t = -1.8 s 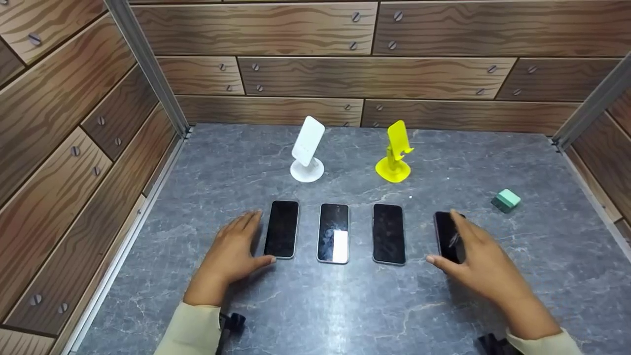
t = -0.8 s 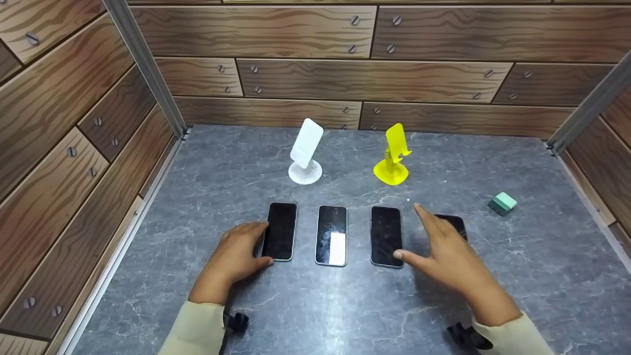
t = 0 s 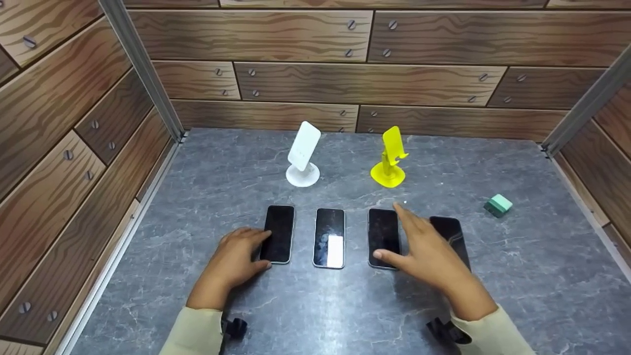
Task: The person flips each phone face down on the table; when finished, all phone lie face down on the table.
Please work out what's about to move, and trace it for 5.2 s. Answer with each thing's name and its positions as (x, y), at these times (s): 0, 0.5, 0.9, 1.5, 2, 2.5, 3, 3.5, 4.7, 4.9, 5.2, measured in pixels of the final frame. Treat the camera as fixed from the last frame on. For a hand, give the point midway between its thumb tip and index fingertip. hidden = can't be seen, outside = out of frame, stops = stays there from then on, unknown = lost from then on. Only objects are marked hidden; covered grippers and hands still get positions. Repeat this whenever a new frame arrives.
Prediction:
right hand: (392, 229) (383, 230) (376, 230) (367, 232) (359, 231) (347, 231) (339, 234) (332, 236) (308, 240) (306, 240) (300, 240)

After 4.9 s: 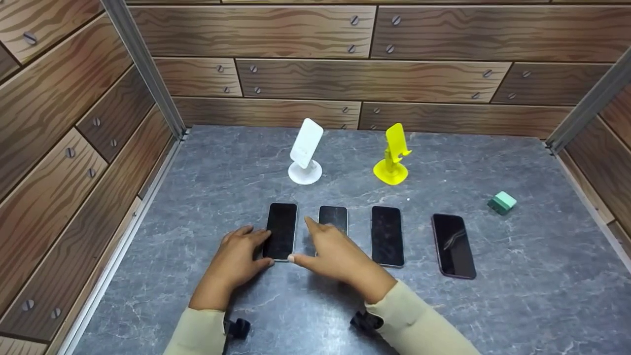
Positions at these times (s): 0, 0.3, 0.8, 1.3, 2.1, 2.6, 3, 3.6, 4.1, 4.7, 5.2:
mint green smartphone: (281, 232) (281, 232) (281, 232) (281, 232) (280, 231) (277, 227) (277, 228) (276, 227) (268, 224) (255, 229) (252, 234)
left hand: (283, 247) (282, 247) (281, 248) (281, 248) (282, 249) (282, 248) (281, 249) (281, 249) (272, 222) (257, 206) (251, 210)
right hand: (308, 238) (303, 238) (298, 240) (294, 240) (295, 236) (297, 238) (296, 243) (295, 244) (290, 242) (277, 247) (271, 255)

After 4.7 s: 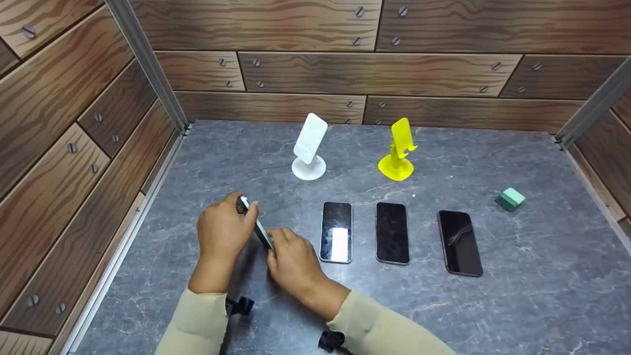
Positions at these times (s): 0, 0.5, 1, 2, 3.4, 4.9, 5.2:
right hand: (280, 244) (274, 252) (277, 252) (278, 245) (275, 250) (286, 245) (316, 235)

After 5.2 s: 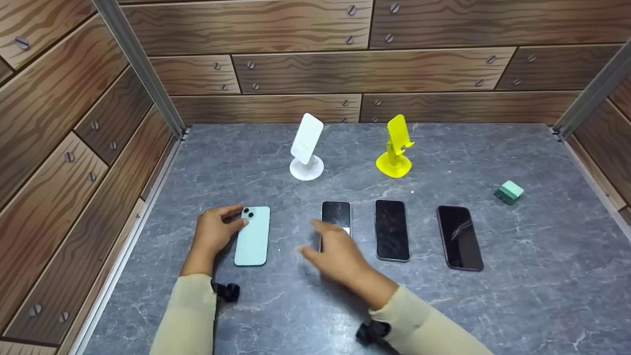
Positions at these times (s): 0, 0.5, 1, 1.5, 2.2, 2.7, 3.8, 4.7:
left hand: (256, 216) (256, 216) (256, 216) (268, 210) (329, 241) (336, 245) stops
right hand: (315, 235) (351, 233) (350, 235) (351, 237) (352, 238) (352, 238) (355, 232) (349, 242)

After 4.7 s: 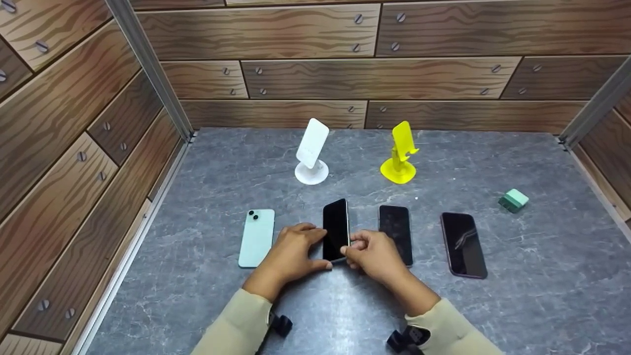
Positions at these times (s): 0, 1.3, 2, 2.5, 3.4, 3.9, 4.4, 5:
pale blue smartphone: (336, 230) (325, 229) (319, 234) (322, 233) (325, 233) (326, 234) stops
left hand: (339, 249) (327, 201) (321, 210) (319, 209) (320, 207) (324, 212) (327, 218) (327, 220)
right hand: (352, 247) (345, 248) (334, 258) (335, 259) (345, 251) stops

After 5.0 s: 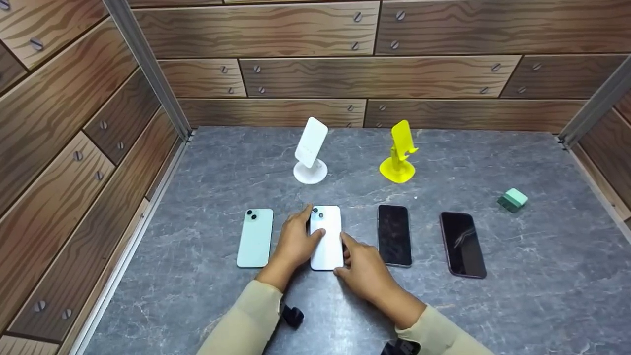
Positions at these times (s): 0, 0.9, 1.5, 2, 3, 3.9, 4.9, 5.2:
left hand: (326, 219) (324, 222) (327, 224) (327, 225) (327, 224) (384, 243) (391, 249) (391, 249)
right hand: (347, 253) (345, 255) (355, 248) (403, 234) (409, 237) (410, 237) (411, 234) (413, 233)

